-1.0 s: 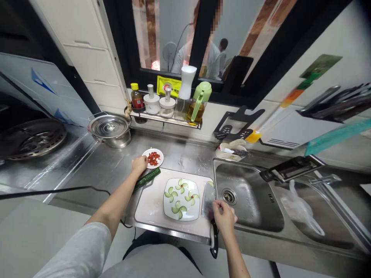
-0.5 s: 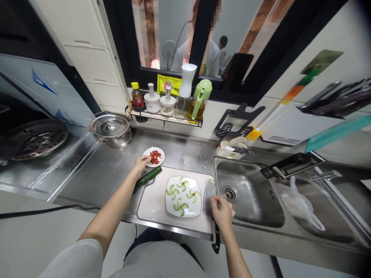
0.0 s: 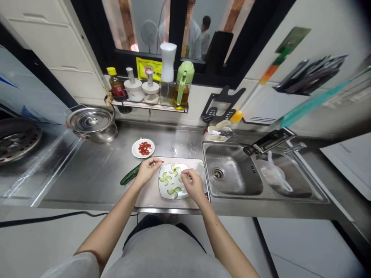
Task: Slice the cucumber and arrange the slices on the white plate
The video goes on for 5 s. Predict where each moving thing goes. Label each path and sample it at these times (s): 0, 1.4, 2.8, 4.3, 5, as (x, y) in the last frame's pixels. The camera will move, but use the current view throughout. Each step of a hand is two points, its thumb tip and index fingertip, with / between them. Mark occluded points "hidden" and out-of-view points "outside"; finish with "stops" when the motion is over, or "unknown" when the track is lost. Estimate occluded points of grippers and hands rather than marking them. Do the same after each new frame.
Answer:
small red chili piece: (162, 162) (171, 188) hidden (174, 190) (174, 190)
left hand: (162, 162)/(161, 163) (169, 187)/(168, 186) (173, 188)/(171, 188) (142, 153)/(142, 152) (139, 151)/(140, 151)
right hand: (184, 174)/(181, 175) (177, 189)/(177, 192) (176, 190)/(176, 191) (195, 183)/(195, 185) (194, 180)/(194, 183)

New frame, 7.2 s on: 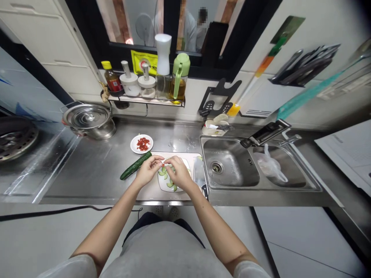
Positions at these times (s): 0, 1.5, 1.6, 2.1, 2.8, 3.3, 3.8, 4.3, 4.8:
small red chili piece: (163, 162) (163, 170) (163, 170) stops
left hand: (163, 163)/(163, 159) (161, 172)/(162, 171) (161, 172)/(162, 171) (162, 172)/(162, 171) (162, 171)/(162, 170) (162, 171)/(162, 171) (157, 180)/(155, 176) (163, 186)/(159, 181) (161, 185)/(158, 177)
right hand: (167, 166)/(164, 164) (167, 171)/(166, 173) (167, 171)/(166, 173) (166, 170)/(166, 172) (167, 171)/(168, 171) (169, 171)/(169, 172) (186, 184)/(186, 184) (190, 185)/(190, 179) (190, 185)/(192, 181)

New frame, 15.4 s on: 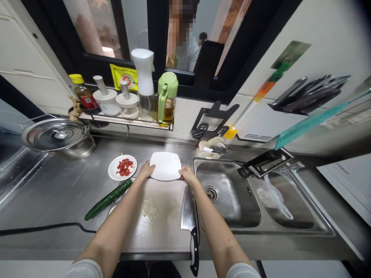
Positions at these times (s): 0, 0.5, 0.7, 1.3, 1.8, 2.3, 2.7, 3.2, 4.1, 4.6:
green cucumber: (108, 199) (108, 199) (108, 199) (108, 199) (108, 199) (112, 193) (113, 194) (127, 215) (135, 214) (136, 214)
kitchen knife with black handle: (190, 220) (190, 220) (190, 220) (190, 220) (190, 220) (189, 220) (189, 219) (185, 218) (163, 215) (151, 216)
left hand: (156, 164)/(154, 162) (154, 167)/(152, 162) (155, 167)/(152, 162) (155, 167)/(151, 161) (123, 189)/(122, 181) (119, 196)/(115, 185) (118, 199)/(117, 188) (131, 222)/(133, 208) (138, 222)/(143, 207) (137, 221)/(145, 210)
right hand: (178, 171)/(180, 170) (180, 172)/(181, 172) (180, 173)/(180, 173) (182, 171)/(183, 170) (198, 219)/(200, 219) (189, 237)/(195, 235) (190, 238)/(195, 235) (188, 239)/(191, 233) (169, 234)/(169, 226) (160, 236)/(158, 235)

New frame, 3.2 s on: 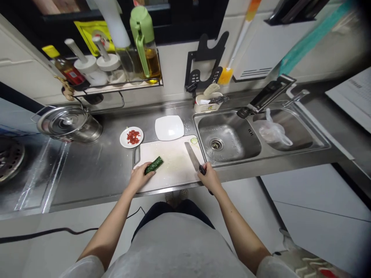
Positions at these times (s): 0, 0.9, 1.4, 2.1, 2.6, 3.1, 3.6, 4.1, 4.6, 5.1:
green cucumber: (149, 169) (155, 167) (156, 167) (156, 167) (156, 168) (156, 168) (157, 168) (157, 168) (156, 166) (155, 160)
kitchen knife with black handle: (195, 161) (178, 163) (168, 165) (166, 165) (165, 165) (165, 164) (166, 164) (164, 164) (169, 160) (175, 166)
left hand: (153, 171)/(152, 163) (159, 170)/(160, 160) (158, 169)/(162, 162) (158, 169)/(160, 162) (158, 169)/(160, 162) (158, 169)/(161, 162) (158, 169)/(161, 162) (157, 169)/(161, 161) (157, 168)/(157, 158) (165, 158)/(164, 154)
right hand: (200, 172)/(202, 168) (184, 172)/(183, 168) (177, 174)/(176, 175) (177, 176)/(174, 175) (175, 181)/(173, 175) (175, 179)/(173, 174) (175, 175)/(172, 174) (173, 173)/(170, 173) (174, 170)/(176, 168) (176, 173)/(177, 165)

